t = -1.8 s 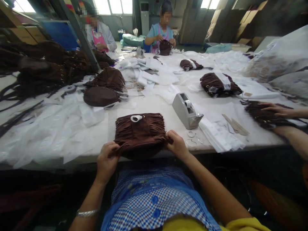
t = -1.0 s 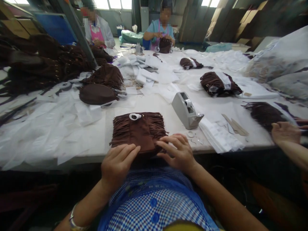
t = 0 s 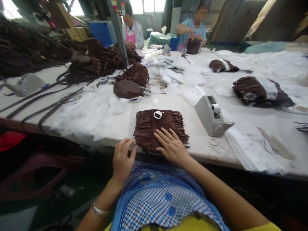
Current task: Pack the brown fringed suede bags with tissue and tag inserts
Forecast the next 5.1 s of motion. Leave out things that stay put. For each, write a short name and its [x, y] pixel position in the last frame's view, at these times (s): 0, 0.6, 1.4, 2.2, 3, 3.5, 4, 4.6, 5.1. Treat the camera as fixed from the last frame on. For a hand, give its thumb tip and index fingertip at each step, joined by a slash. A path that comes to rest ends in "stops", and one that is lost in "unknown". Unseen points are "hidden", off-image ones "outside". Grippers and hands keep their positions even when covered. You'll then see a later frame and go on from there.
brown fringed suede bag: [159, 130] [155, 128] [155, 128] [155, 130] [154, 128] stops
long white tissue strip: hidden hidden hidden hidden [243, 140] [243, 139] [209, 105] [164, 137] [167, 131]
left hand: [136, 150]/[138, 142] [136, 138]/[140, 134] [149, 139]/[153, 127] [157, 146]/[169, 140] unknown
right hand: [156, 148]/[153, 134] [154, 141]/[153, 129] [166, 140]/[161, 131] [191, 107]/[187, 106] [232, 118]/[235, 117] [233, 116]/[233, 121] [196, 108]/[195, 97] [167, 132]/[159, 127] [170, 117]/[174, 109]

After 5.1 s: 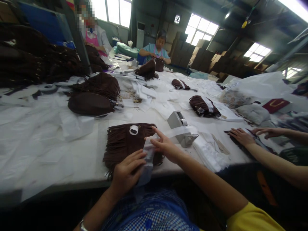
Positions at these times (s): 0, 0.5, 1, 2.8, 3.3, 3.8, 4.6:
brown fringed suede bag: [131, 146] [132, 147] [134, 148] [137, 148] [136, 142] [131, 132] [133, 136]
long white tissue strip: [149, 154] [137, 146] [141, 147] [138, 146] [139, 144] [136, 140] [148, 158]
left hand: [141, 164]/[147, 163] [133, 160]/[142, 151] [136, 157]/[144, 153] [133, 166]/[144, 158] [132, 163]/[145, 151] [131, 149]/[137, 135] [138, 156]/[146, 144]
right hand: [150, 139]/[152, 127] [131, 118]/[123, 112] [128, 121]/[124, 119] unknown

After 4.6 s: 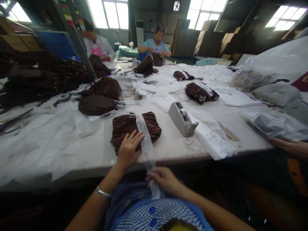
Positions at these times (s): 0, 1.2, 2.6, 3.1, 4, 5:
long white tissue strip: [147, 148] [138, 105] [138, 128] [136, 125] [136, 126] [139, 142]
left hand: [138, 146]/[144, 135] [134, 127]/[140, 121] [137, 140]/[141, 132] [137, 141]/[141, 132] [138, 140]/[139, 136] [132, 151]/[140, 142]
right hand: [148, 174]/[147, 179] [139, 97]/[136, 98] [135, 115]/[142, 118] [128, 116]/[134, 120] [155, 164]/[143, 158] [147, 185]/[140, 183]

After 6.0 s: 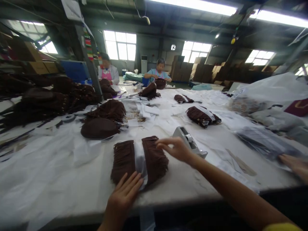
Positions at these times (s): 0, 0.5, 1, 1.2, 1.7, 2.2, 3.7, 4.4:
long white tissue strip: [140, 160] [140, 158] [140, 156] [141, 171] [139, 157] [140, 156] [143, 168] [140, 162]
folded white tissue insert: hidden [146, 111] [147, 99] [137, 152] [129, 206] [143, 185] [157, 180] [154, 187]
right hand: [159, 146]/[155, 144] [150, 112]/[151, 109] [150, 107]/[149, 105] [153, 160]/[148, 156] [141, 202]/[137, 197] [152, 190]/[145, 181] outside [150, 175]/[144, 174]

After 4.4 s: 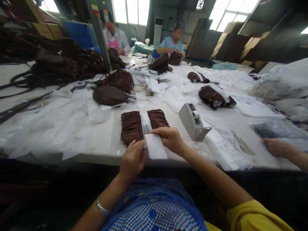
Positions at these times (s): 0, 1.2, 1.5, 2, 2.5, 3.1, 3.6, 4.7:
brown fringed suede bag: [143, 126] [144, 133] [144, 134] [140, 129] [139, 130] [139, 132] [148, 140] [146, 135]
long white tissue strip: [146, 125] [146, 128] [146, 129] [142, 125] [142, 125] [142, 126] [149, 132] [147, 131]
folded white tissue insert: [155, 146] [151, 138] [150, 138] [149, 139] [148, 140] [149, 140] [151, 141] [150, 137]
piece of clear tape: hidden hidden hidden hidden hidden [197, 135] [144, 116] hidden
left hand: [145, 151]/[147, 140] [147, 139]/[152, 132] [147, 142]/[153, 131] [147, 141]/[152, 132] [148, 142]/[152, 132] [147, 142]/[152, 132] [146, 142]/[153, 132] [148, 145]/[153, 136]
right hand: [154, 135]/[149, 134] [143, 119]/[145, 113] [149, 112]/[149, 104] [206, 120]/[202, 125] [216, 130]/[213, 131] [200, 136]/[195, 138] [144, 118]/[147, 116] [145, 116]/[142, 110]

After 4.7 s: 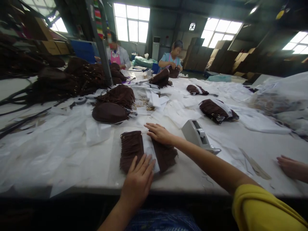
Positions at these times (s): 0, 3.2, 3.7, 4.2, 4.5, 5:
brown fringed suede bag: [147, 152] [222, 113] stops
brown fringed suede bag: [118, 96] [106, 67] [142, 53] [164, 82] [150, 147] [151, 151]
long white tissue strip: [148, 147] [226, 111] stops
left hand: [151, 174]/[157, 162] [103, 44]/[101, 45] [123, 26]/[129, 22] [140, 77]/[143, 69] [133, 156]/[140, 151] [144, 173]/[135, 159]
right hand: [147, 136]/[144, 129] [184, 105]/[181, 107] [182, 65]/[177, 54] [188, 100]/[188, 89] [178, 162]/[171, 151] [173, 169]/[175, 150]

